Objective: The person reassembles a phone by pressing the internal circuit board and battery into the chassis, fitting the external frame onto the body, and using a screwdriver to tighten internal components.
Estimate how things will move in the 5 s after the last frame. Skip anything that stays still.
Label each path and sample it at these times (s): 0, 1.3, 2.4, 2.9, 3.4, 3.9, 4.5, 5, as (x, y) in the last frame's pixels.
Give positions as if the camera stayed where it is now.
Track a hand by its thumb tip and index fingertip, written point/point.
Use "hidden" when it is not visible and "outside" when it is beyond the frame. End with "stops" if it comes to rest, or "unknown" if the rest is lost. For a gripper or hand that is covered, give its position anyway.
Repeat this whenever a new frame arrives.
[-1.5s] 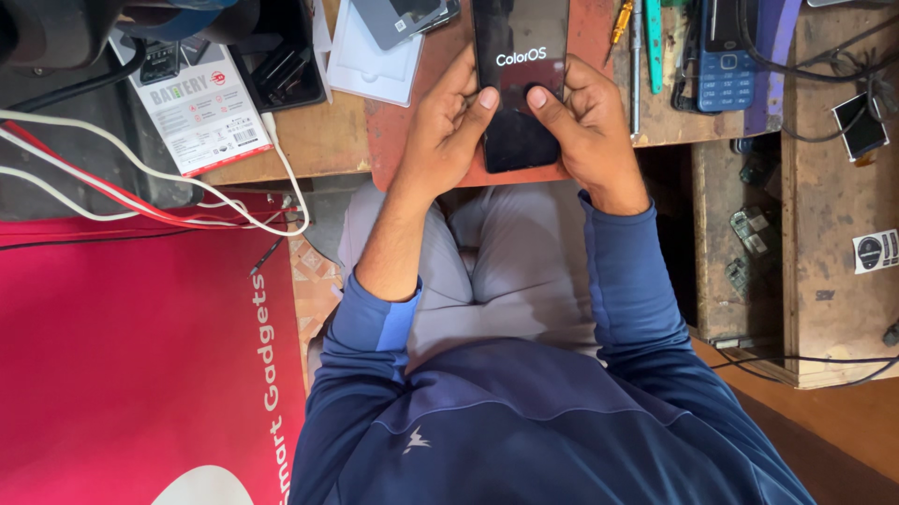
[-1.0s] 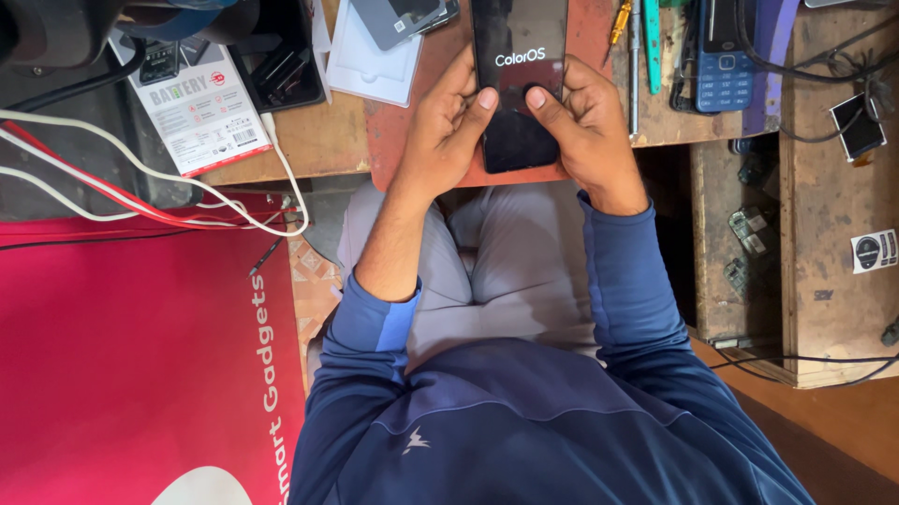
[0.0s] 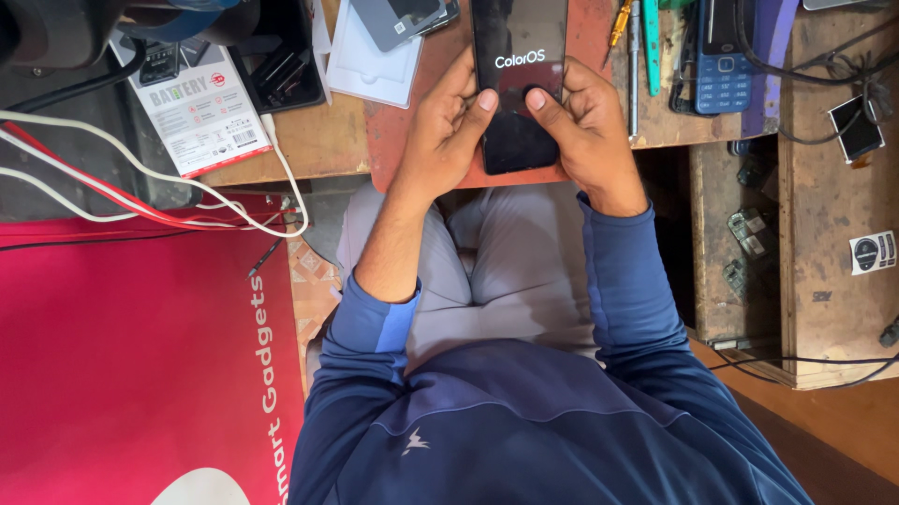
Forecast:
black smartphone with open back: (521, 74) (520, 75) (522, 75) (522, 77) (523, 76) (525, 85) (527, 140) (524, 132)
left hand: (495, 95)/(495, 33) (495, 94)/(498, 34) (500, 97)/(498, 33) (490, 90)/(495, 31) (493, 92)/(497, 34) (493, 95)/(490, 43) (481, 113)/(470, 139) (488, 101)/(468, 129)
right hand: (530, 93)/(519, 70) (530, 93)/(519, 70) (533, 92)/(520, 72) (555, 78)/(526, 70) (537, 92)/(523, 70) (536, 93)/(524, 70) (564, 112)/(568, 135) (549, 103)/(546, 119)

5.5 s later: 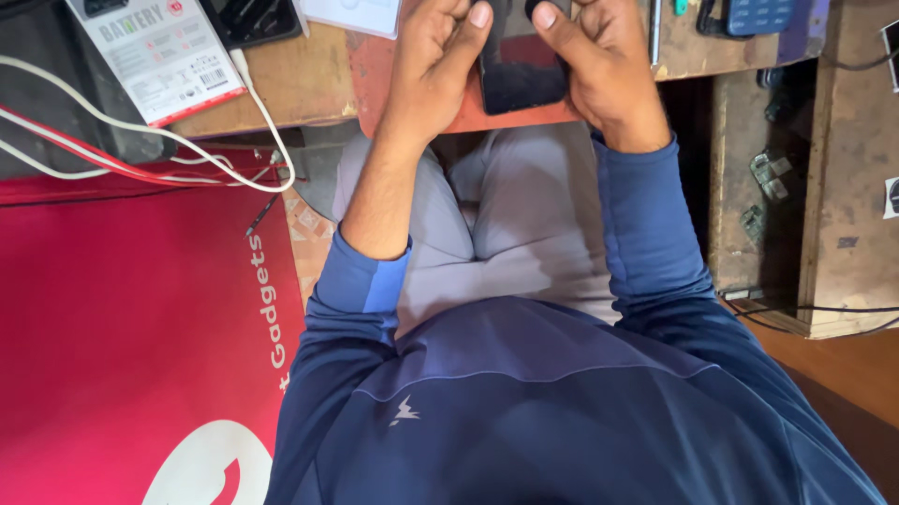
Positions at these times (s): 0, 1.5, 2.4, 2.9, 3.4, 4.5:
black smartphone with open back: (521, 31) outside outside outside stops
left hand: (485, 11)/(482, 31) (483, 2)/outside (484, 0)/outside (489, 5)/outside stops

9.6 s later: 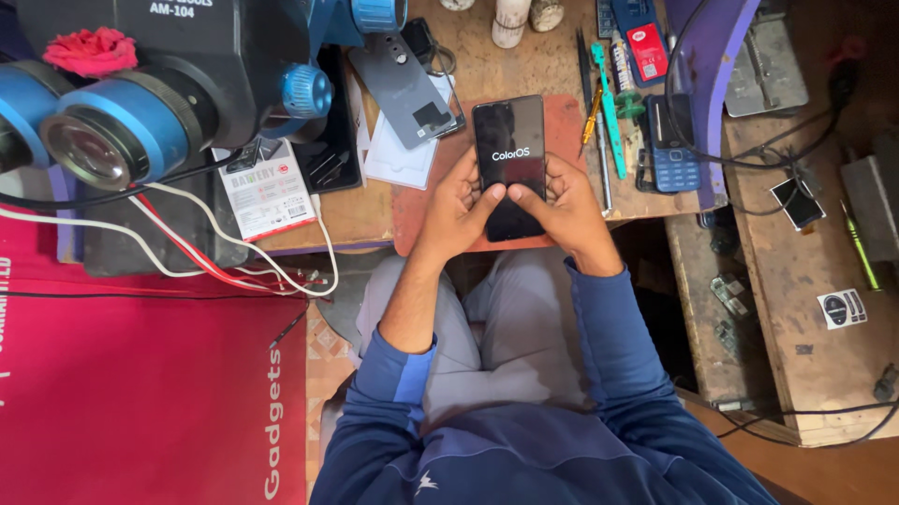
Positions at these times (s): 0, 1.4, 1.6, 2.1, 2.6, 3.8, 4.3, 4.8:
left hand: (501, 188)/(497, 139) (487, 170)/(493, 134) (496, 184)/(492, 135) (500, 191)/(495, 140) (487, 177)/(493, 136) stops
right hand: (513, 189)/(510, 165) (533, 172)/(515, 162) (541, 167)/(519, 158) (551, 164)/(522, 162) (524, 207)/(515, 164) (515, 210)/(509, 159) (516, 229)/(512, 151) (512, 205)/(508, 157)

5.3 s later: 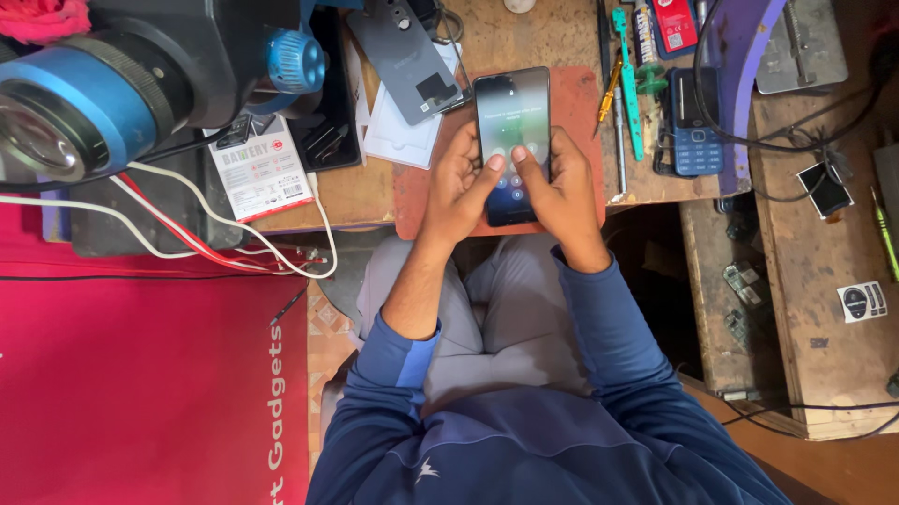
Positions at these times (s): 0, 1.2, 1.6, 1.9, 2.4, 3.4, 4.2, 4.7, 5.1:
left hand: (500, 158)/(499, 122) (492, 162)/(496, 117) (499, 174)/(495, 119) (498, 164)/(494, 117) (525, 105)/(508, 75) (513, 107)/(505, 108) stops
right hand: (520, 150)/(519, 143) (530, 205)/(519, 134) (516, 199)/(517, 139) (524, 193)/(519, 136) (533, 167)/(547, 119) (540, 142)/(543, 151) stops

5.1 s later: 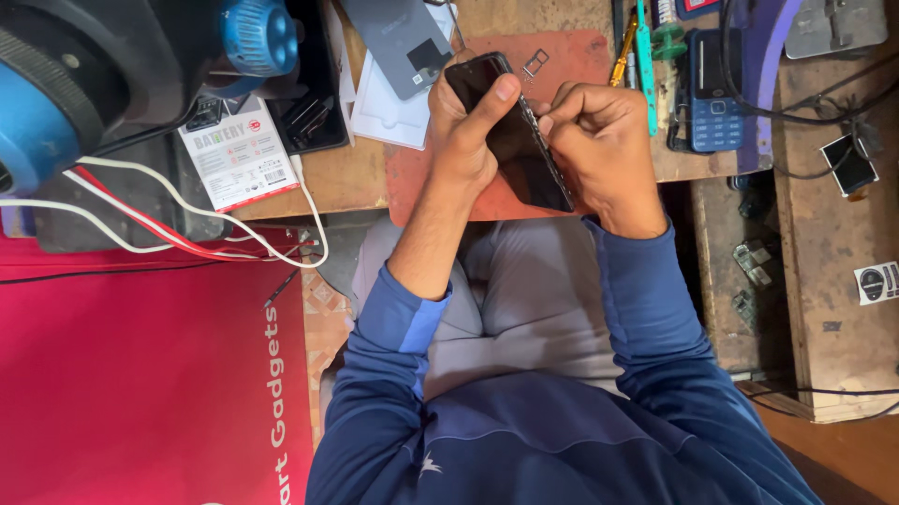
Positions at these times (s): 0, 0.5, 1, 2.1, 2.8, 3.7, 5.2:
black smartphone with open back: (511, 132) (512, 132) (512, 132) (522, 126) (551, 153) (541, 151) (518, 134)
left hand: (512, 81)/(498, 79) (508, 79)/(499, 82) (512, 78)/(496, 83) (486, 159)/(485, 61) (531, 209)/(514, 164) (514, 188)/(505, 151) (497, 130)/(498, 129)
right hand: (541, 121)/(552, 134) (540, 117)/(550, 135) (538, 122)/(551, 137) (582, 157)/(571, 131) (586, 145)/(585, 146) (580, 156)/(572, 146) (539, 129)/(542, 126)

